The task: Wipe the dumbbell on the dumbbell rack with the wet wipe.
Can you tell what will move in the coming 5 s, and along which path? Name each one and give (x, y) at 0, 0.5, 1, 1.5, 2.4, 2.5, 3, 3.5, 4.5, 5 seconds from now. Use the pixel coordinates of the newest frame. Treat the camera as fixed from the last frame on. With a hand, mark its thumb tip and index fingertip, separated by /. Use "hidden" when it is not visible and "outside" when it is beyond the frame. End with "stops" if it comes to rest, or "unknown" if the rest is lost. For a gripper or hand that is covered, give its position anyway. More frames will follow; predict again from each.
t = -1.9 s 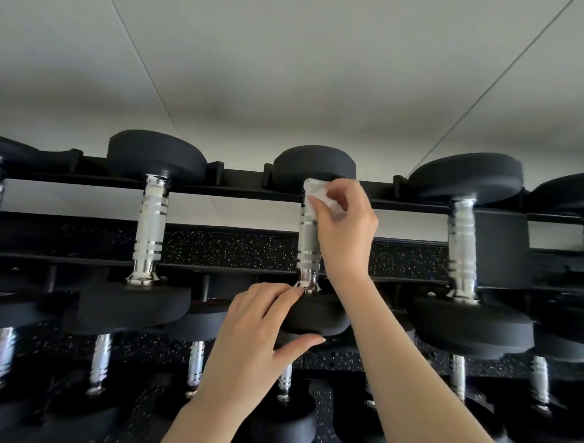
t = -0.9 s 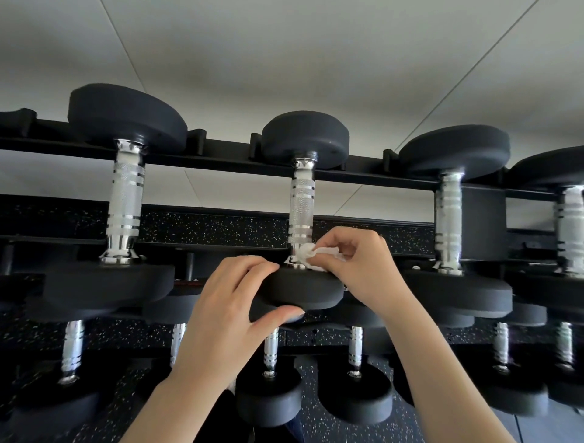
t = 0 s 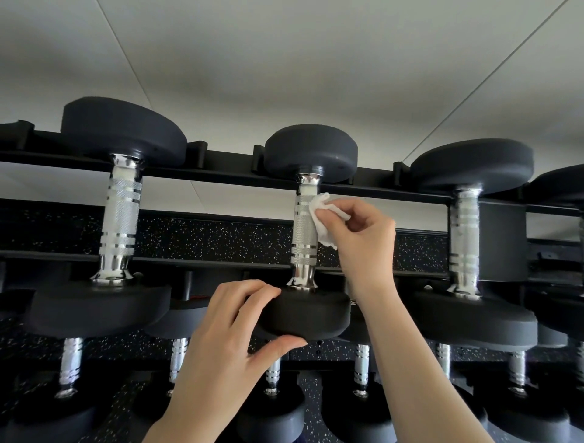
white wet wipe: (323, 217) (320, 203) (314, 210) (309, 253) (313, 269) (308, 267) (288, 271) (285, 264) (299, 194) (310, 185)
left hand: (303, 332)/(280, 292) (303, 333)/(282, 290) (303, 333)/(279, 291) (303, 332)/(279, 291) (299, 331)/(276, 291) (298, 332)/(277, 290) (290, 335)/(269, 290) (286, 331)/(266, 290) (286, 330)/(269, 288) (286, 332)/(271, 290)
right hand: (319, 210)/(321, 208) (319, 192)/(321, 192) (315, 186)/(294, 208) (311, 223)/(292, 253) (306, 270)/(309, 273) (302, 272)/(304, 271) (280, 271)/(280, 264) (271, 266)/(283, 263) (286, 185)/(296, 185) (302, 187)/(317, 179)

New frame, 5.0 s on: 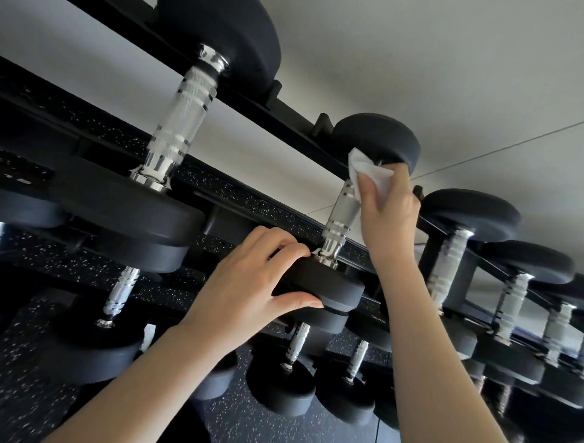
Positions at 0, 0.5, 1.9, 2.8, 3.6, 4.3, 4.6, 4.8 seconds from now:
white wet wipe: (368, 174) (431, 259) (466, 238) (448, 289) (450, 300) (457, 299) (452, 298) (451, 297)
left hand: (319, 295)/(304, 254) (358, 313)/(334, 257) (473, 356)/(446, 310) (466, 355)/(441, 311) (467, 357)/(444, 312) (468, 358)/(446, 312) (472, 357)/(445, 311) (473, 357)/(446, 311)
right hand: (363, 173)/(374, 172) (429, 252)/(436, 252) (472, 234)/(469, 234) (446, 285)/(449, 282) (444, 296)/(450, 300) (477, 287)/(453, 296) (450, 295)/(453, 293) (446, 291)/(453, 290)

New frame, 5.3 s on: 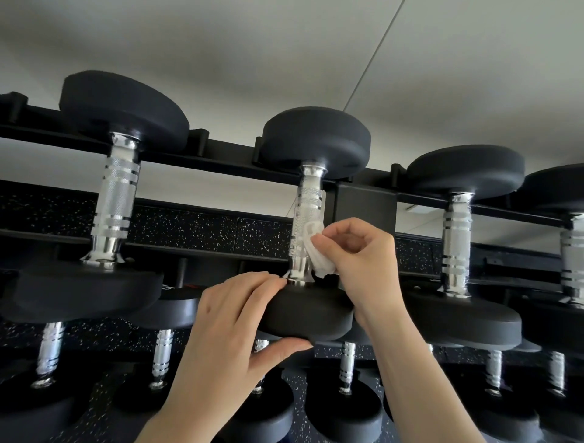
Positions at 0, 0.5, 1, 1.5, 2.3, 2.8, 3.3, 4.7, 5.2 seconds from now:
white wet wipe: (318, 249) (321, 186) (321, 195) (316, 215) (312, 265) (296, 264) (286, 266) (291, 177) (313, 193)
left hand: (310, 335)/(287, 280) (311, 334)/(287, 278) (312, 335)/(286, 278) (312, 334)/(285, 279) (306, 332)/(284, 281) (284, 334)/(270, 276) (279, 331)/(267, 277) stops
right hand: (312, 237)/(319, 239) (321, 178)/(325, 180) (320, 188)/(323, 191) (320, 211)/(317, 205) (313, 268)/(314, 260) (292, 265)/(290, 262) (273, 270)/(280, 265) (292, 172)/(298, 174) (317, 192)/(327, 190)

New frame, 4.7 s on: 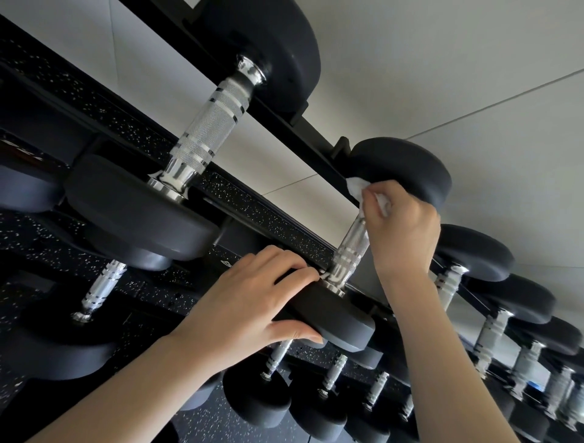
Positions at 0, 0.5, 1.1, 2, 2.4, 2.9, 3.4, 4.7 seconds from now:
white wet wipe: (365, 194) (378, 218) (463, 295) (459, 277) (444, 291) (434, 340) (439, 335) (453, 278)
left hand: (325, 328)/(312, 275) (325, 332)/(314, 277) (429, 361)/(397, 297) (447, 385)/(424, 330) (450, 386)/(422, 333) (444, 388)/(425, 335) (451, 391)/(421, 340) (450, 389)/(426, 341)
right hand: (370, 190)/(372, 194) (384, 219)/(390, 221) (472, 292)/(475, 295) (467, 277)/(467, 277) (449, 291)/(450, 289) (429, 339)/(437, 340) (435, 333)/(445, 336) (460, 278)/(449, 274)

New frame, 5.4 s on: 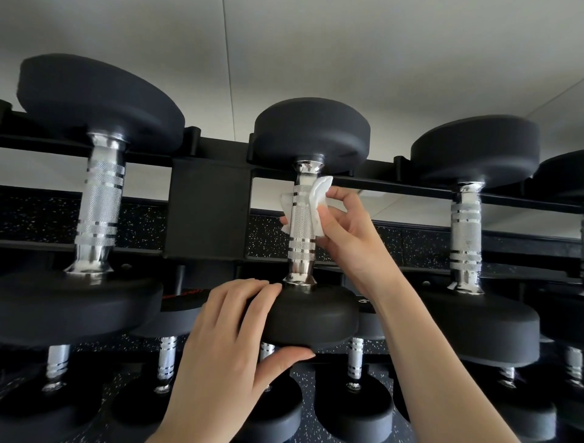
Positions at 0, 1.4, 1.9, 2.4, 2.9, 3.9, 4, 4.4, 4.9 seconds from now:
white wet wipe: (312, 205) (313, 260) (296, 270) (280, 266) (284, 247) (293, 172) (293, 171) (308, 182) (359, 187)
left hand: (311, 341)/(279, 282) (307, 338)/(276, 283) (303, 339)/(275, 284) (281, 344)/(262, 289) (279, 341)/(261, 289) (279, 343)/(261, 288) (279, 343)/(261, 288) (282, 342)/(259, 287) (323, 323)/(291, 268)
right hand: (315, 206)/(314, 195) (309, 277)/(318, 260) (293, 282)/(285, 271) (266, 271)/(273, 268) (278, 247)/(280, 242) (290, 166)/(295, 168) (291, 166)/(300, 167) (303, 182)/(311, 181) (358, 189)/(367, 191)

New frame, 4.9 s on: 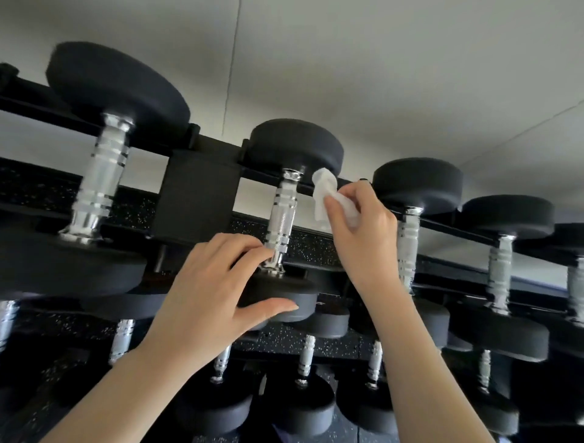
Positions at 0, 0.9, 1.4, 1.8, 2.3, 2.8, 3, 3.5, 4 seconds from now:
white wet wipe: (330, 196) (416, 216) (407, 247) (407, 283) (416, 284) (420, 247) (421, 226) (420, 224) (409, 233)
left hand: (291, 296)/(268, 255) (439, 333)/(406, 295) (437, 334)/(407, 296) (438, 334)/(408, 298) (436, 333)/(412, 298) (436, 328)/(411, 297) stops
right hand: (330, 198)/(337, 201) (420, 217)/(420, 212) (409, 249)/(408, 245) (406, 285)/(409, 283) (411, 286)/(420, 285) (420, 244)/(423, 243) (422, 226)/(423, 228) (420, 218)/(422, 223) (411, 230)/(407, 224)

